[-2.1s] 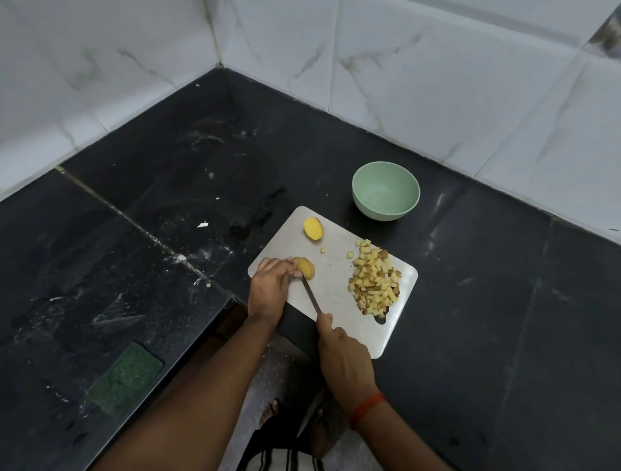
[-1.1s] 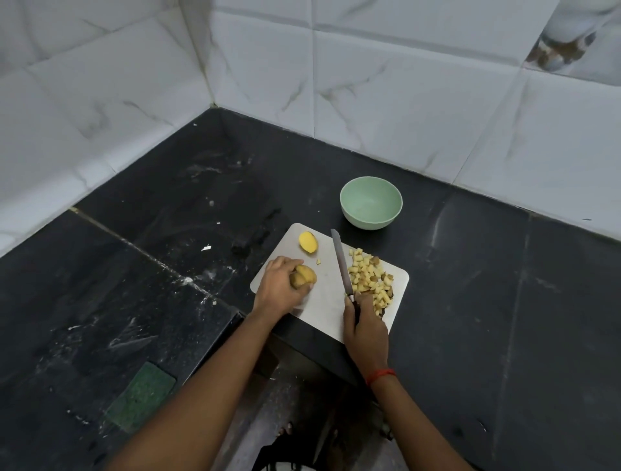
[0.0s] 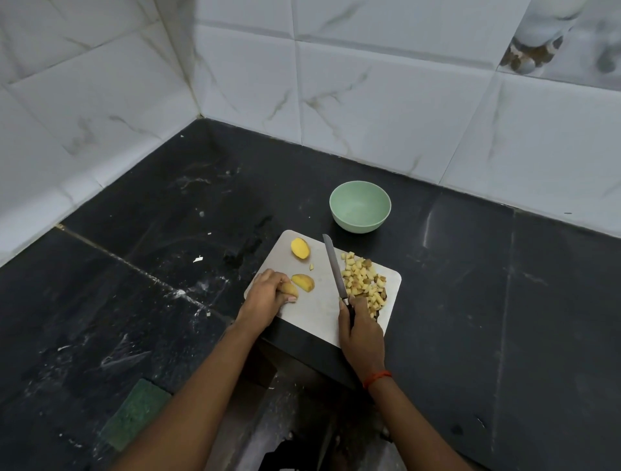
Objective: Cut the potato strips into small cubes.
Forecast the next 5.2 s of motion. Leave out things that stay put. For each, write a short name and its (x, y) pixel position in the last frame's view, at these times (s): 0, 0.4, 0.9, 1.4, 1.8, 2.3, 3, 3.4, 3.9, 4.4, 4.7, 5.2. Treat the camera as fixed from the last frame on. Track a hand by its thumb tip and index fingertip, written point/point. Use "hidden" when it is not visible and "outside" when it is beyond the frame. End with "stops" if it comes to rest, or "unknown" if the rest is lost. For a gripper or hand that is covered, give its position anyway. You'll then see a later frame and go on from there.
kitchen knife: (338, 275) (338, 274) (338, 274) (338, 273) (339, 274) (338, 273) (336, 273) (309, 265) (305, 269) (306, 275) (301, 263) (319, 313)
potato half: (297, 285) (305, 281) (320, 261) stops
potato half: (300, 249) (300, 249) (299, 248) (297, 247) (290, 277) (297, 281) stops
left hand: (291, 300)/(288, 286) (302, 291)/(300, 268) (323, 269)/(318, 250) (309, 253)/(304, 242) (300, 281)/(300, 257) (294, 266)/(295, 251) (298, 284)/(301, 266) (301, 282)/(297, 266) (299, 282)/(297, 271) (301, 281)/(297, 271) (300, 280)/(298, 271) (296, 283)/(296, 275)
right hand: (344, 305)/(345, 304) (343, 305)/(345, 306) (343, 306)/(345, 308) (344, 305)/(346, 308) (344, 305)/(347, 310) (343, 305)/(345, 309) (342, 303)/(346, 308) (318, 290)/(319, 295) (313, 294)/(317, 299) (315, 307)/(315, 304) (313, 291)/(311, 279) (330, 346)/(332, 349)

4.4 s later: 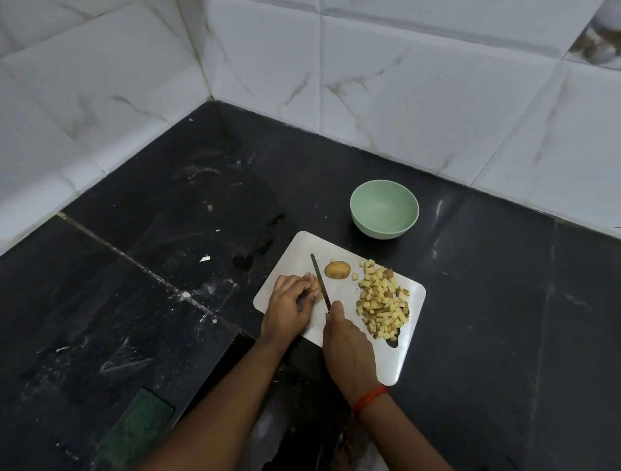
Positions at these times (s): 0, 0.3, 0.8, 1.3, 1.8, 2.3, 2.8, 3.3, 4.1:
kitchen knife: (322, 286) (317, 271) (335, 330) (321, 291) (312, 271) (328, 327) (317, 291) (315, 280) (346, 280)
left hand: (316, 290)/(312, 279) (315, 289)/(313, 279) (310, 292)/(310, 283) (308, 290)/(309, 280) (307, 291)/(311, 293) (305, 293)/(307, 285) (304, 291)/(308, 288) (306, 287)/(313, 289) (318, 292)/(310, 271)
right hand: (330, 321)/(330, 318) (329, 304)/(327, 289) (346, 368)/(349, 371) (328, 322)/(332, 327) (323, 302)/(322, 283) (339, 362)/(343, 368) (325, 327)/(327, 324) (321, 312)/(324, 309) (352, 316)/(352, 329)

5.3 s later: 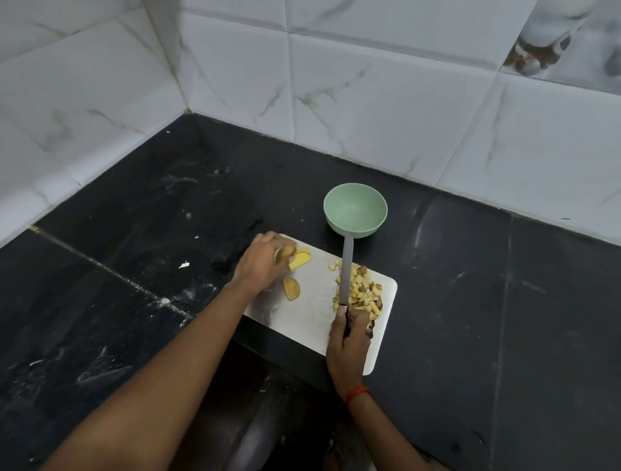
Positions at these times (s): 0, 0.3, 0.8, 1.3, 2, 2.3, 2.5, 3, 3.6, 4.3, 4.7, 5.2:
kitchen knife: (345, 276) (343, 275) (331, 277) (325, 277) (291, 291) (293, 294) (289, 289) (301, 322) (290, 296) (282, 279) (286, 290) (300, 304)
left hand: (290, 257)/(293, 244) (286, 295)/(297, 284) (299, 289)/(280, 294) (292, 296)/(286, 279) (283, 297)/(286, 290) (281, 295)/(286, 293) (282, 296)/(285, 295) (283, 295)/(282, 298) (280, 294)/(279, 300) (280, 292)/(282, 298) stops
right hand: (342, 311)/(341, 317) (339, 311)/(339, 318) (333, 312)/(334, 321) (327, 312)/(328, 321) (304, 321)/(305, 319) (313, 334)/(307, 315) (307, 327)/(302, 307) (319, 365)/(312, 342) (300, 328)/(302, 330) (296, 313)/(295, 294) (303, 328)/(299, 311) (310, 337)/(316, 336)

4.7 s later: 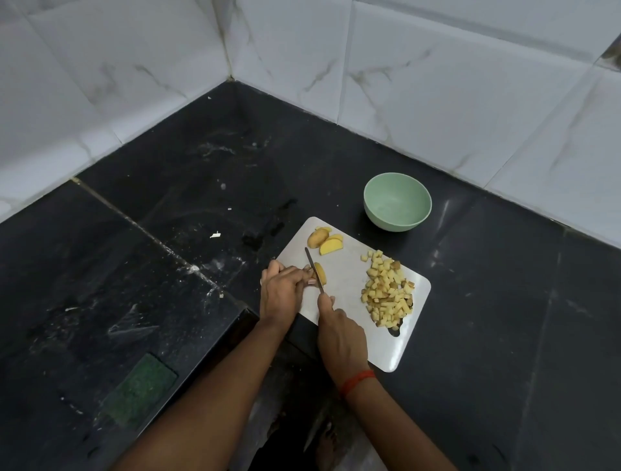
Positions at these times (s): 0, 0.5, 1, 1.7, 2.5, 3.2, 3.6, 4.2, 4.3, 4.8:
kitchen knife: (316, 275) (329, 291) (319, 281) (354, 269) (333, 278) (326, 293) (340, 303) (325, 292) (324, 289) (342, 303)
left hand: (308, 276)/(309, 280) (308, 276)/(309, 277) (307, 275)/(308, 277) (316, 276)/(322, 262) (321, 298)/(318, 273) (315, 292)/(315, 288) (316, 294)/(312, 284) stops
right hand: (329, 315)/(327, 298) (336, 326)/(342, 326) (329, 308)/(331, 311) (361, 304)/(360, 310) (347, 311)/(349, 321) (337, 320)/(339, 321) (346, 341)/(351, 347) (336, 323)/(339, 323) (334, 325)/(337, 322) (350, 343)/(356, 348)

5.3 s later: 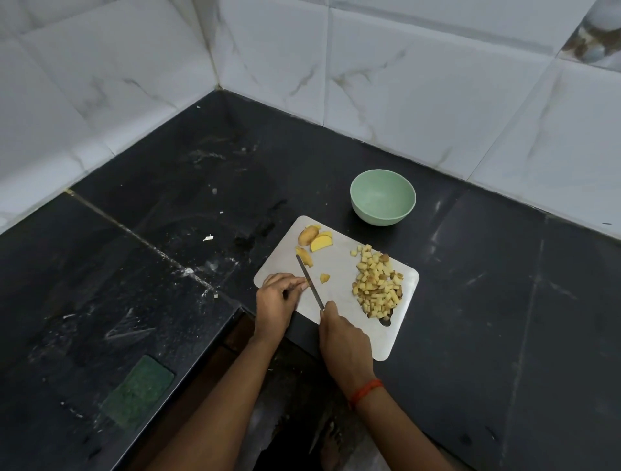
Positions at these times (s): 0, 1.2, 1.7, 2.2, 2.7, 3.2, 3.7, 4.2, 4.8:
kitchen knife: (311, 285) (371, 274) (366, 274) (363, 273) (361, 273) (359, 274) (351, 274) (320, 287) (325, 301)
potato strip: (303, 257) (303, 257) (303, 257) (305, 259) (307, 261) (298, 259) (314, 282) stops
left hand: (304, 287)/(304, 281) (303, 277)/(304, 268) (347, 279)/(352, 266) (304, 264)/(309, 252) (303, 269)/(300, 260) (291, 264)/(297, 251) (308, 276)/(311, 267) (313, 282)/(310, 278) (312, 278)/(309, 275)
right hand: (322, 317)/(327, 316) (370, 311)/(368, 320) (366, 311)/(367, 321) (364, 312)/(364, 321) (362, 312)/(363, 321) (361, 312)/(362, 319) (354, 310)/(355, 315) (325, 318)/(331, 327) (333, 343)/(337, 342)

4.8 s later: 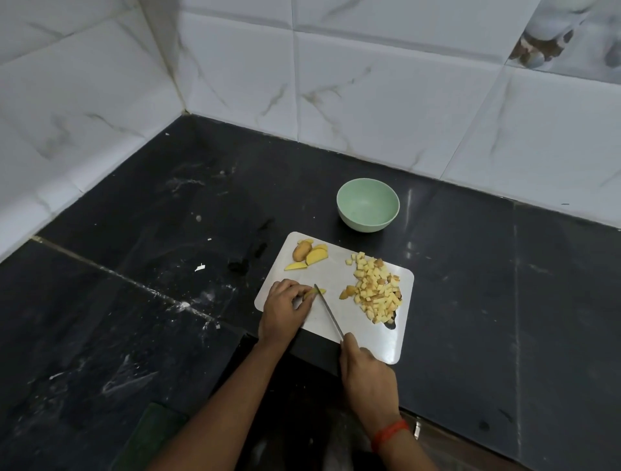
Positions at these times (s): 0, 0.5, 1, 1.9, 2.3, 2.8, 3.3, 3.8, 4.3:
kitchen knife: (330, 314) (320, 293) (326, 304) (323, 302) (334, 294) (322, 301) (347, 286) (348, 287) (328, 299)
potato strip: (296, 266) (296, 266) (296, 266) (296, 266) (296, 266) (296, 266) (296, 266) (299, 265) (310, 290)
left hand: (314, 293)/(310, 290) (313, 291)/(309, 288) (314, 290)/(310, 291) (312, 290)/(310, 291) (310, 293)/(306, 288) (309, 292)/(308, 290) (320, 282)/(319, 273) (294, 272)/(292, 262) (313, 294)/(310, 289)
right hand: (345, 354)/(349, 353) (330, 325)/(336, 327) (342, 360)/(344, 340) (334, 337)/(339, 334) (339, 329)/(348, 329) (333, 331)/(339, 328) (358, 318)/(362, 326) (359, 321)/(362, 327) (342, 326)/(351, 334)

